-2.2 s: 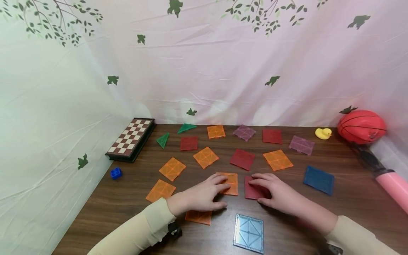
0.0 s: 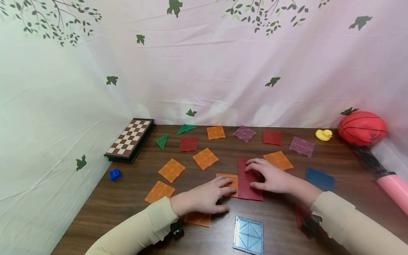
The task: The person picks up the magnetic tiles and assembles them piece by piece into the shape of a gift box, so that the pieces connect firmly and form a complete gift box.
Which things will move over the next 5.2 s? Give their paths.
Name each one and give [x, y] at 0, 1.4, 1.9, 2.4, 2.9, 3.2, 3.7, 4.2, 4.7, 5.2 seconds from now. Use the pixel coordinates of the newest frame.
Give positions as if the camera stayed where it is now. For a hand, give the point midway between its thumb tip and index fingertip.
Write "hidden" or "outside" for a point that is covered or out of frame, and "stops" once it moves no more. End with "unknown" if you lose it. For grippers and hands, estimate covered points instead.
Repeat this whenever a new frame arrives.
orange square magnetic tile: [205, 159] [224, 161] [228, 165] stops
orange square magnetic tile: [279, 161] [279, 161] [279, 161] [276, 162] [272, 166] stops
red square magnetic tile: [302, 217] [302, 217] [302, 217] [302, 217] [302, 217] [302, 217] [312, 215] [309, 214] [290, 201] [278, 192]
left hand: [237, 201] [232, 172] [236, 178] [243, 188] unknown
right hand: [251, 181] [250, 188] [250, 188] [276, 168] [276, 176] [276, 178] [302, 208] [307, 222] [288, 209] [277, 200]

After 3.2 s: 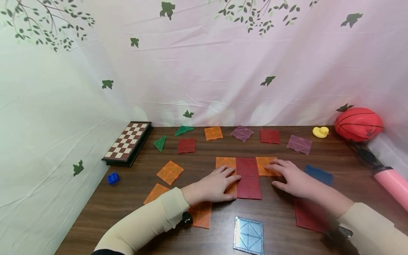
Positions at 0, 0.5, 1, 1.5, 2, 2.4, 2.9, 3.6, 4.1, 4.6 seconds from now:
red square magnetic tile: [310, 216] [308, 214] [306, 212] [287, 199] [275, 191] [272, 189] stops
orange square magnetic tile: [200, 214] [200, 214] [200, 214] [200, 214] [200, 214] [200, 214] [200, 214] [195, 208] [197, 187] [204, 183]
right hand: [274, 177] [300, 206] [305, 220] [286, 207] [275, 199] [271, 197] [269, 192] stops

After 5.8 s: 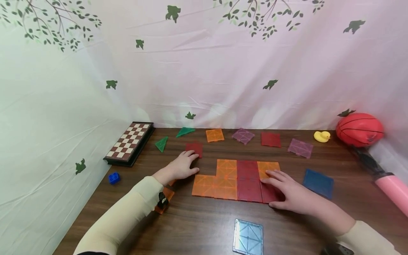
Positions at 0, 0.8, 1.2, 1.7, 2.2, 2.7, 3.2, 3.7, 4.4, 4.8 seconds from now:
red square magnetic tile: [194, 150] [207, 164] stops
purple square magnetic tile: [243, 136] [243, 136] [243, 136] [243, 136] [242, 135] [245, 139] [245, 147] [246, 152] hidden hidden
left hand: [201, 163] [212, 180] [219, 183] [224, 185] [224, 185] [224, 185] [224, 185] [223, 184] [221, 181] unknown
right hand: [269, 195] [269, 194] [269, 194] [265, 175] [249, 144] [252, 149] [256, 156] [258, 162] [232, 145] [225, 143]

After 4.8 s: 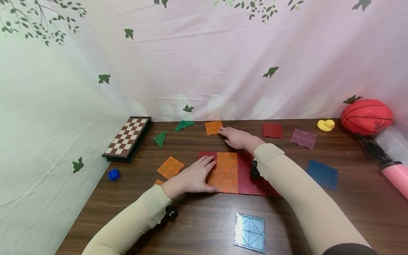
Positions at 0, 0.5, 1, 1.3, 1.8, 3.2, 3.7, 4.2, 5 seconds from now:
orange square magnetic tile: [214, 127] [222, 135] [226, 141] [226, 144] stops
blue square magnetic tile: [249, 232] [249, 232] [249, 232] [249, 232] [249, 232] [252, 218] [252, 209] stops
orange square magnetic tile: [159, 182] [159, 182] [159, 182] [159, 182] [159, 182] [159, 182] [159, 182] [159, 182] [163, 207]
right hand: [224, 136] [231, 144] [237, 151] [238, 155] [251, 162] [270, 183] stops

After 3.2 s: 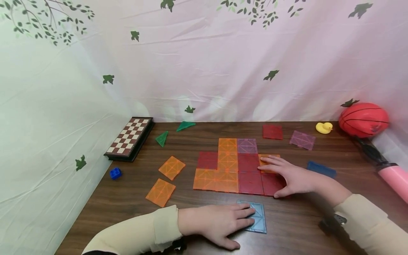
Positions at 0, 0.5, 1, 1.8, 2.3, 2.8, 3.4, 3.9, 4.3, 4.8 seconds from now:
blue square magnetic tile: [252, 217] [252, 208] stops
orange square magnetic tile: [161, 193] [161, 193] [161, 193] [169, 201] [198, 214] [215, 208] [227, 205] [231, 207] [233, 210] [235, 211]
left hand: [252, 237] [252, 221] [213, 194] [178, 211] [205, 224] [221, 216] [232, 214] [245, 208] stops

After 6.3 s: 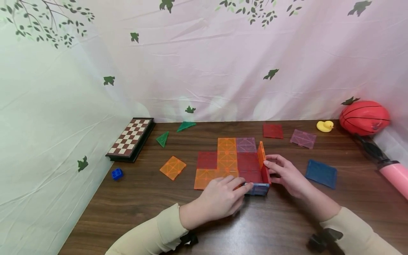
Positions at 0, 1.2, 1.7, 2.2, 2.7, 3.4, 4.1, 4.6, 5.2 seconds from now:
red square magnetic tile: [251, 178] [251, 178] [251, 178] [251, 178] [251, 178] [250, 178] [243, 179] [227, 183] [224, 182]
red square magnetic tile: [248, 161] [248, 161] [248, 161] [248, 161] [248, 161] [247, 161] [252, 164] [248, 176] [246, 180]
orange square magnetic tile: [227, 161] [227, 161] [227, 161] [227, 161] [227, 161] [227, 160] [234, 157] [243, 162] [244, 164]
orange square magnetic tile: [261, 155] [261, 155] [261, 155] [261, 155] [261, 154] [261, 155] [267, 163] [255, 187] [251, 192]
red square magnetic tile: [266, 175] [266, 175] [265, 175] [266, 174] [266, 175] [266, 175] [256, 184] [230, 194] [225, 194]
orange square magnetic tile: [205, 178] [205, 178] [208, 175] [214, 173] [214, 172] [215, 173] [213, 158] [218, 151] [220, 150]
red square magnetic tile: [207, 160] [207, 159] [209, 155] [215, 152] [216, 151] [216, 151] [224, 145] [238, 146] [242, 149]
purple square magnetic tile: [246, 145] [246, 145] [246, 145] [246, 145] [246, 145] [246, 145] [260, 151] [269, 171] [272, 182]
orange square magnetic tile: [227, 145] [227, 145] [227, 145] [227, 145] [227, 145] [226, 144] [242, 143] [260, 156] [265, 161]
blue square magnetic tile: [256, 189] [255, 188] [255, 188] [255, 188] [255, 188] [255, 189] [236, 190] [214, 183] [210, 181]
orange square magnetic tile: hidden [228, 187] [228, 187] [228, 187] [228, 187] [228, 187] [216, 177] [209, 162] [209, 160]
left hand: [252, 193] [202, 161] [204, 159] [215, 161] [218, 164] [219, 175] [211, 163] [211, 149] [214, 147]
right hand: [270, 159] [270, 158] [270, 158] [270, 159] [271, 156] [266, 144] [278, 157] [277, 184] [286, 170]

